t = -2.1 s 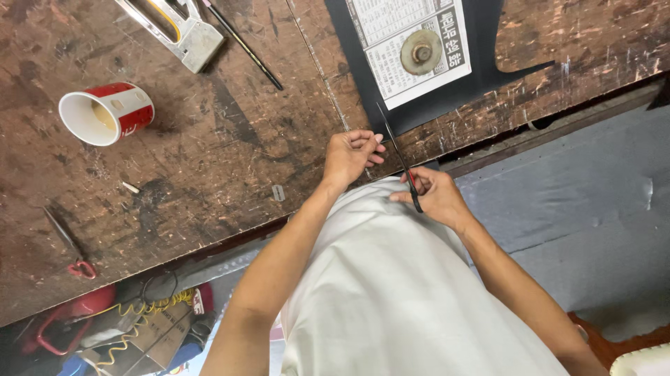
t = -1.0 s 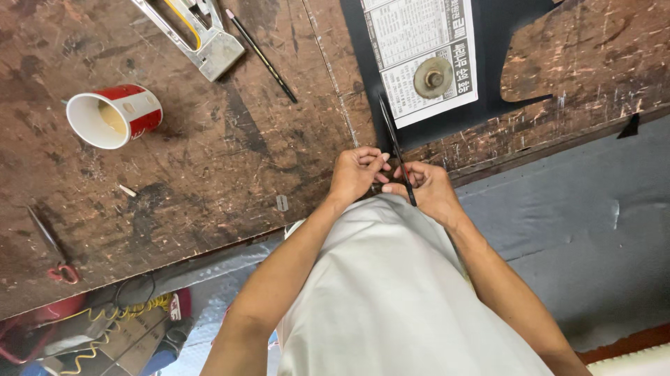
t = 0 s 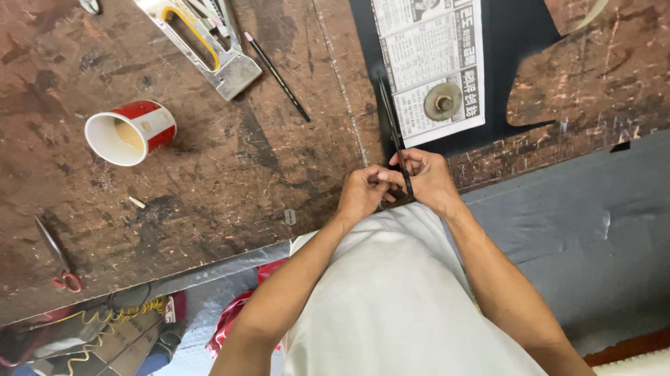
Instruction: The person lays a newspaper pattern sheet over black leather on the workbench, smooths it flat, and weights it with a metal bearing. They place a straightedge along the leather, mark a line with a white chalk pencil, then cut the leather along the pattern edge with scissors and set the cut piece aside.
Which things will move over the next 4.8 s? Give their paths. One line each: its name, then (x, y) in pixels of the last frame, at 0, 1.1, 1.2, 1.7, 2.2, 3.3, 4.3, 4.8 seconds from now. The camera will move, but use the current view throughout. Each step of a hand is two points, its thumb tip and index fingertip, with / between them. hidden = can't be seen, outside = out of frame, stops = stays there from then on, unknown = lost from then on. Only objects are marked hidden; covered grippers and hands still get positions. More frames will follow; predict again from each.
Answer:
large scissors with red and black handles: (398, 144) (385, 93) (384, 88) (380, 70) (377, 50) (374, 6) outside outside
thin black leather strip: (387, 146) (390, 157) (391, 158) (389, 147) (386, 135) (382, 103) (379, 85) (355, 54)
right hand: (382, 174)/(390, 166) (369, 128)/(378, 122) (368, 127)/(377, 121) (363, 109)/(373, 104) (359, 87)/(370, 84) (359, 47)/(370, 48) outside/(367, 0) outside

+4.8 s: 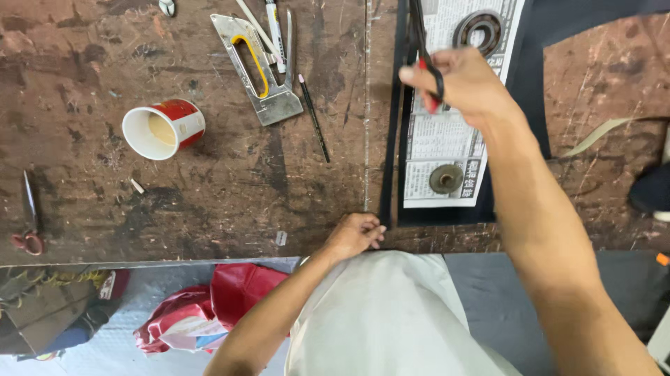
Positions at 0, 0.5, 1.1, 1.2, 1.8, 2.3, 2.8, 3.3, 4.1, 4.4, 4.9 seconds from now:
large scissors with red and black handles: (422, 47) (584, 44) outside outside outside outside outside outside outside outside outside
left hand: (384, 227)/(382, 229) (485, 77)/(467, 51) (509, 20)/outside stops
right hand: (410, 79)/(419, 83) (569, 80)/(562, 75) (643, 2)/outside outside outside outside outside outside outside outside (657, 33)/(635, 19)

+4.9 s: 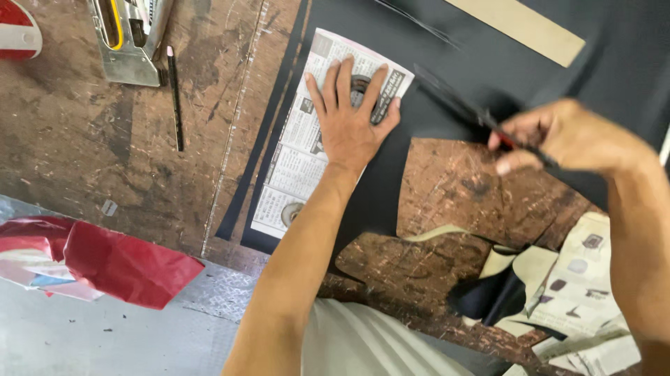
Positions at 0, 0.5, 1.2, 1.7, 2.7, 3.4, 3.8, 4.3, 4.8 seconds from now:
large scissors with red and black handles: (485, 120) (461, 154) (451, 153) (519, 157) (505, 173) stops
newspaper pattern sheet: (309, 146) (309, 146) (309, 146) (309, 146) (309, 146) (323, 153) (273, 176) (188, 192) (221, 208)
black leather panel with beige backing: (372, 172) (372, 172) (372, 172) (372, 172) (372, 172) (325, 157) (284, 175) (192, 204) (228, 228)
dark metal ball bearing: (361, 94) (361, 94) (361, 94) (361, 94) (361, 94) (372, 140) (413, 220) stops
round pale metal disc weight: (292, 214) (292, 214) (292, 214) (292, 214) (420, 164) (435, 162) stops
white chalk pencil: (665, 146) (665, 146) (665, 146) (665, 146) (665, 146) (665, 146) (665, 146) (623, 139) (583, 132)
thin black leather strip: (264, 131) (264, 131) (264, 131) (264, 131) (200, 282) (229, 310) stops
black leather offcut with beige tail: (377, 209) (377, 209) (396, 183) (231, 276) hidden hidden hidden hidden hidden
left hand: (395, 98)/(384, 69) (403, 199)/(395, 150) (377, 225)/(401, 207) (206, 292)/(206, 274) (198, 317)/(191, 299) (281, 219)/(247, 205) (198, 226)/(173, 211) (280, 192)/(255, 154) (347, 252)/(344, 205)
right hand: (497, 169)/(493, 149) (472, 195)/(462, 168) (456, 193)/(461, 169) (495, 195)/(533, 165) (416, 160)/(421, 152) (361, 153)/(364, 119) (533, 188)/(542, 176) unknown

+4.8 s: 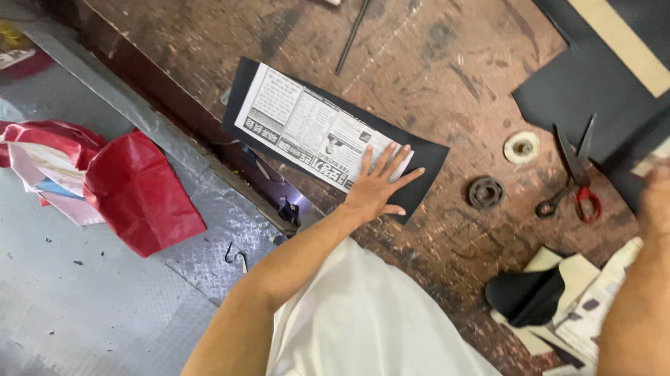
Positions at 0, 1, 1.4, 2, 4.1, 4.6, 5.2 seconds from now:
newspaper pattern sheet: (319, 131) (310, 137) (310, 137) (383, 193) outside stops
black leather panel with beige backing: (335, 138) (330, 156) (330, 156) (330, 156) hidden outside outside
white chalk pencil: (653, 159) (414, 215) (453, 247) (448, 325) hidden outside outside
left hand: (402, 216)/(421, 168) (385, 218)/(406, 168) (376, 183)/(372, 139) (360, 191)/(364, 178) unknown
right hand: (634, 166)/(637, 147) (414, 210)/(415, 201) (453, 235)/(459, 226) (448, 304)/(451, 288) unknown

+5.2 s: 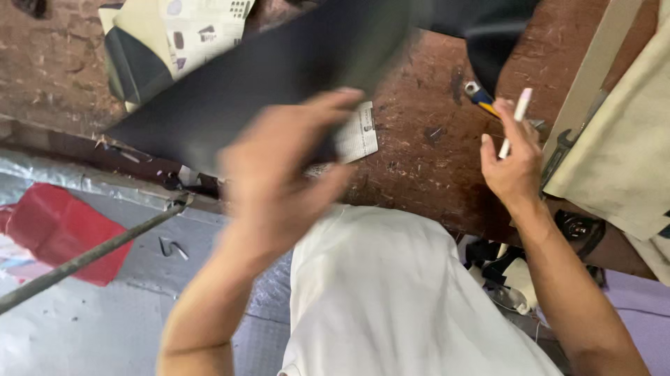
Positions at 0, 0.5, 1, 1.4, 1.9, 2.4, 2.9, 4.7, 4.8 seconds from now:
black leather panel with beige backing: (277, 84) (340, 131) (362, 138) (376, 132) (380, 126) (382, 129) (385, 88) (414, 135) (396, 133)
white chalk pencil: (515, 122) (449, 157) (485, 172) (514, 180) (516, 158) (520, 154) (601, 137) hidden hidden
adjustable wrench with blue and yellow handle: (496, 108) (528, 117) stops
curved grey and beige leather pieces: hidden hidden hidden hidden hidden hidden hidden outside (590, 65)
left hand: (329, 167)/(318, 121) (388, 193)/(402, 163) (334, 179)/(347, 145) (271, 111)/(265, 107) (275, 100)/(269, 102) (279, 103)/(266, 85) (229, 74)/(205, 42) (304, 127)/(297, 130) (306, 124)/(300, 127)
right hand: (486, 142)/(499, 105) (427, 184)/(431, 152) (455, 187)/(463, 179) (468, 176)/(495, 166) (473, 151)/(495, 150) (475, 153)/(496, 148) (551, 154)/(573, 133) outside (666, 23)/outside

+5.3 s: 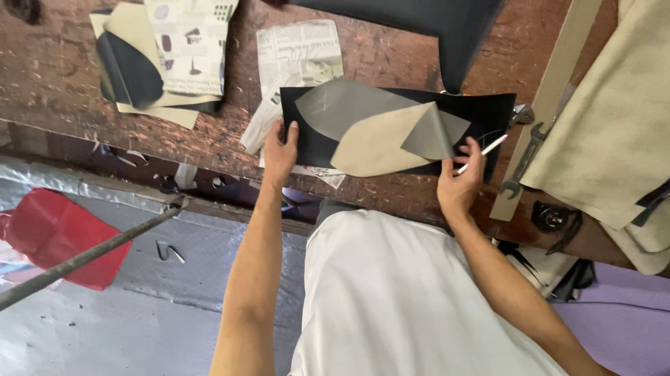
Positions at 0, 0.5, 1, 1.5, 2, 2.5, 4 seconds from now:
newspaper pattern sheet: (319, 174) (319, 174) (319, 174) (319, 174) (319, 174) (319, 174) (365, 138)
black leather panel with beige backing: (396, 131) (395, 130) (395, 130) (395, 130) (393, 128) (342, 130) hidden
white chalk pencil: (482, 154) (491, 151) (501, 134) (484, 135) (517, 148) (421, 122) (561, 53)
curved grey and beige leather pieces: (382, 127) (388, 132) (385, 122) (381, 131) (409, 133) hidden hidden
left hand: (295, 118)/(285, 110) (353, 157)/(340, 146) (325, 117)/(309, 86) (325, 121)/(307, 102) (302, 137)/(281, 122) (276, 121)/(302, 122) (334, 150)/(322, 138)
right hand: (446, 153)/(466, 135) (467, 145)/(477, 133) (450, 136)/(478, 126) (445, 144)/(457, 132) (482, 145)/(501, 137) (391, 130)/(398, 119) (554, 68)/(567, 31)

